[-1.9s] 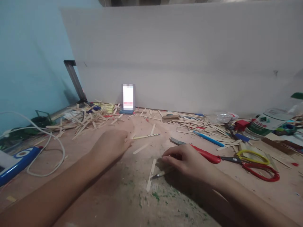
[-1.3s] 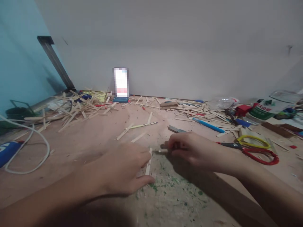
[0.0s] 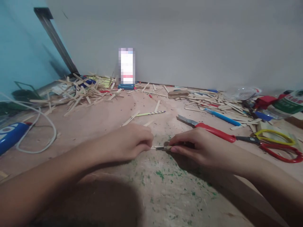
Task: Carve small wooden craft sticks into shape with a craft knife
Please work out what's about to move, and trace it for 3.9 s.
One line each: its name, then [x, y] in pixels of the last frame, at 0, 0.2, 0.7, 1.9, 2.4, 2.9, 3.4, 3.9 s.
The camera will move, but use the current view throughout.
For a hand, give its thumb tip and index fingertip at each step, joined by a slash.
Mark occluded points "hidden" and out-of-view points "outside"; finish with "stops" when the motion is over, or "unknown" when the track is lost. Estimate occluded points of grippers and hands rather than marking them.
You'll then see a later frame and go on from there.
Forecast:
olive-handled craft knife: [170, 148] [170, 149] [171, 148] [169, 148] [165, 149] [166, 149] [164, 148] [164, 149]
wooden craft stick: [155, 148] [156, 150] [155, 149] [149, 148] [148, 148] [149, 148] [148, 148] [147, 148]
left hand: [146, 146]/[144, 154] [147, 148]/[145, 153] [154, 153]/[145, 152] [148, 153]/[142, 149] [141, 160]/[135, 153] [143, 156]/[141, 147] [143, 157]/[143, 148] [144, 152]/[144, 143]
right hand: [169, 150]/[170, 158] [169, 149]/[170, 157] [163, 153]/[171, 157] [162, 153]/[167, 152] [161, 154]/[163, 152] [162, 152]/[165, 154] [160, 154]/[162, 152] [159, 154]/[162, 151]

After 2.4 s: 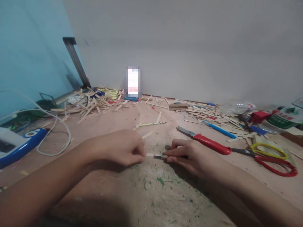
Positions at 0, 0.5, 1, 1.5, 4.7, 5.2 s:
olive-handled craft knife: [167, 157] [168, 156] [166, 155] [166, 156] [166, 146] [166, 146]
left hand: [145, 165]/[139, 159] [146, 161]/[144, 153] [147, 162]/[146, 155] [147, 158]/[147, 150] unknown

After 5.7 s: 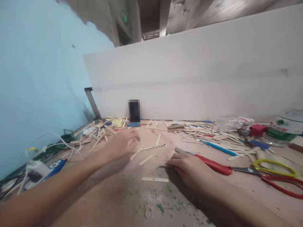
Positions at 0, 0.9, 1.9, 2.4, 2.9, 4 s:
olive-handled craft knife: [169, 167] [177, 152] [177, 152] [181, 154] [185, 156] hidden
wooden craft stick: [155, 180] [158, 167] [158, 169] [157, 172] [159, 176] [161, 176]
left hand: [141, 142]/[140, 136] [141, 152]/[138, 148] [154, 177]/[153, 169] [155, 176]/[153, 170] [154, 181]/[150, 177] [154, 180]/[151, 176]
right hand: [164, 170]/[164, 163] [160, 173]/[163, 167] [159, 171]/[164, 172] [174, 156]/[176, 151] [186, 155]/[188, 151] unknown

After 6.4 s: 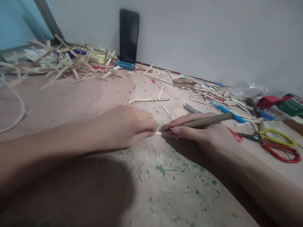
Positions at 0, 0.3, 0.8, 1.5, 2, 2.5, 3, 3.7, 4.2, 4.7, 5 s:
olive-handled craft knife: [199, 122] [201, 126] [201, 124] [198, 124] [200, 127] [201, 127] [202, 127] [199, 126] [196, 126] [192, 127] [194, 128]
left hand: [151, 131]/[149, 138] [152, 131]/[147, 138] [151, 131]/[147, 138] [152, 132]/[148, 138] [149, 132]/[147, 140] [155, 141]/[142, 144] [152, 140]/[139, 143] [154, 138]/[143, 143] [152, 136]/[138, 145] [153, 140]/[133, 149] [158, 148]/[141, 150]
right hand: [167, 129]/[168, 125] [165, 128]/[166, 123] [167, 128]/[166, 127] [166, 129]/[166, 129] [166, 130]/[166, 131] [167, 130]/[169, 133] [169, 131]/[171, 132] [169, 130]/[166, 133] [165, 130]/[165, 132] [161, 130]/[164, 133] [166, 133]/[162, 135]

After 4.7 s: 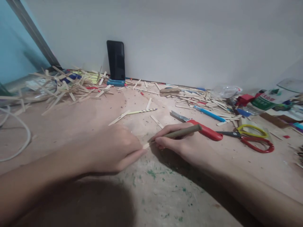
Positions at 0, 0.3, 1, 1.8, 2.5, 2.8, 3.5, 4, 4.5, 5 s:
olive-handled craft knife: [177, 134] [176, 136] [179, 136] [182, 141] [181, 138] [180, 138] [180, 141] [180, 141] [178, 134] [177, 136]
wooden craft stick: [147, 146] [150, 145] [150, 148] [151, 147] [152, 147] [152, 147] [152, 146] [151, 147] [149, 147] [146, 154]
left hand: [144, 150]/[129, 160] [149, 157]/[136, 160] [155, 160]/[158, 136] [156, 162]/[152, 136] [155, 162]/[155, 136] [155, 162]/[156, 137] [154, 160]/[154, 140] [155, 163]/[153, 140] [155, 165]/[153, 139] [141, 138]/[146, 145]
right hand: [152, 140]/[155, 142] [155, 143]/[152, 145] [155, 143]/[152, 144] [157, 144]/[157, 148] [154, 142]/[155, 145] [155, 142]/[155, 146] [153, 146]/[154, 148] [151, 143]/[156, 146] [152, 137]/[155, 139] [150, 139]/[155, 144]

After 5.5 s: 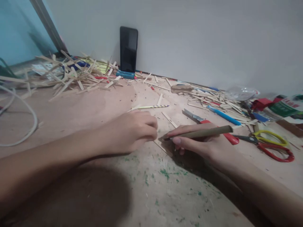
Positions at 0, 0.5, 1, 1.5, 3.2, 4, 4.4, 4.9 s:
olive-handled craft knife: [197, 134] [195, 141] [194, 141] [195, 141] [200, 147] [195, 142] stops
left hand: [151, 135]/[151, 144] [148, 136]/[149, 146] [144, 135]/[147, 146] [145, 138]/[145, 147] [144, 142]/[143, 152] [148, 139]/[148, 151] [150, 146]/[144, 160] [157, 150]/[168, 135]
right hand: [169, 141]/[164, 141] [167, 141]/[163, 145] [166, 142]/[162, 145] [167, 142]/[163, 146] [168, 144]/[167, 150] [165, 144]/[163, 146] [164, 142]/[162, 144] [158, 138]/[165, 144]

